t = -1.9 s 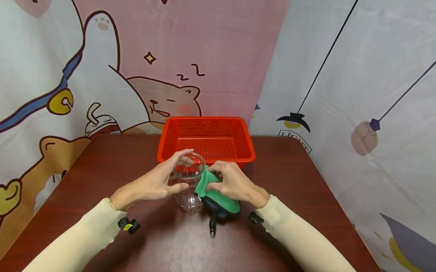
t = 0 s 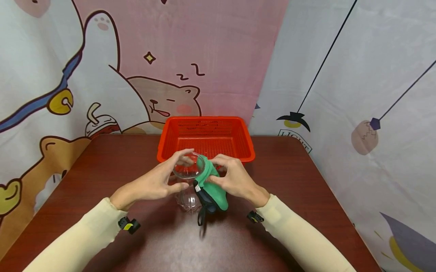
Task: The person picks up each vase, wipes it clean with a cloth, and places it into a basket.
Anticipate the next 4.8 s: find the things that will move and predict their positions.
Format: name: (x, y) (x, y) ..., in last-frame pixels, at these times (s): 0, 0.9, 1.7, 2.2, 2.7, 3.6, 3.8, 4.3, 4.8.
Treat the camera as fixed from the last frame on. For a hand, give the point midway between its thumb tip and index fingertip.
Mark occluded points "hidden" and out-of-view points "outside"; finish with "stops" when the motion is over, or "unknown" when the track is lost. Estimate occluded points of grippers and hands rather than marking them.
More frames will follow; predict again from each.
green cloth with black trim: (211, 187) (215, 198) (223, 204) (223, 204) (224, 204) (220, 200) (219, 197) (215, 192) (213, 189)
right hand: (209, 174) (209, 184) (212, 193) (213, 194) (213, 195) (210, 187) (210, 185) (207, 178) (208, 173)

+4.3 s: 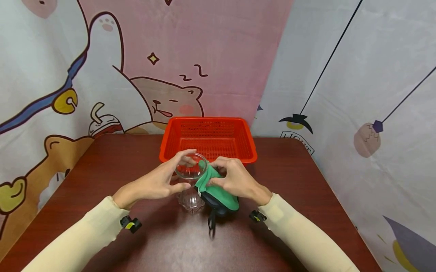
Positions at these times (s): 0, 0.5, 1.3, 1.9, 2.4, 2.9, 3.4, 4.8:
green cloth with black trim: (217, 193) (215, 189) (221, 181) (233, 183) (244, 187) (244, 192) (243, 198) (241, 200)
right hand: (209, 178) (210, 174) (219, 166) (231, 169) (238, 176) (237, 184) (233, 193) (230, 186)

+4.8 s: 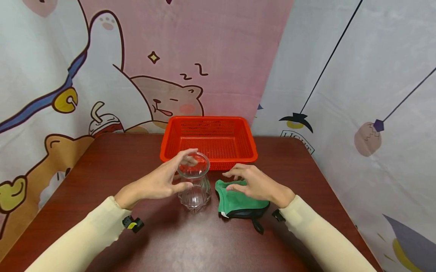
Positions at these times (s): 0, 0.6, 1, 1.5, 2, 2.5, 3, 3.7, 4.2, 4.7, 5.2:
clear glass vase: (194, 182) (194, 182) (194, 182) (194, 181) (194, 182) (194, 181) (194, 181) (191, 165) (190, 135) (202, 118) (210, 117)
left hand: (200, 168) (200, 168) (200, 168) (200, 168) (198, 167) (199, 181) (200, 182) (198, 168) (196, 136) (205, 120) (210, 120)
right hand: (230, 185) (239, 153) (240, 145) (243, 144) unknown

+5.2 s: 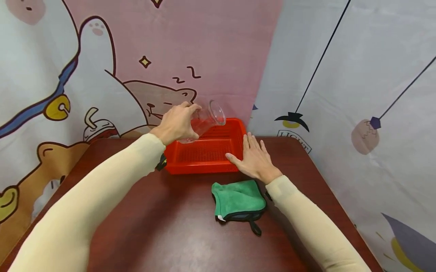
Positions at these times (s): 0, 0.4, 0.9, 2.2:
clear glass vase: (203, 120) (204, 128) (204, 137) (206, 147)
left hand: (204, 123) (206, 129) (208, 136) (209, 143)

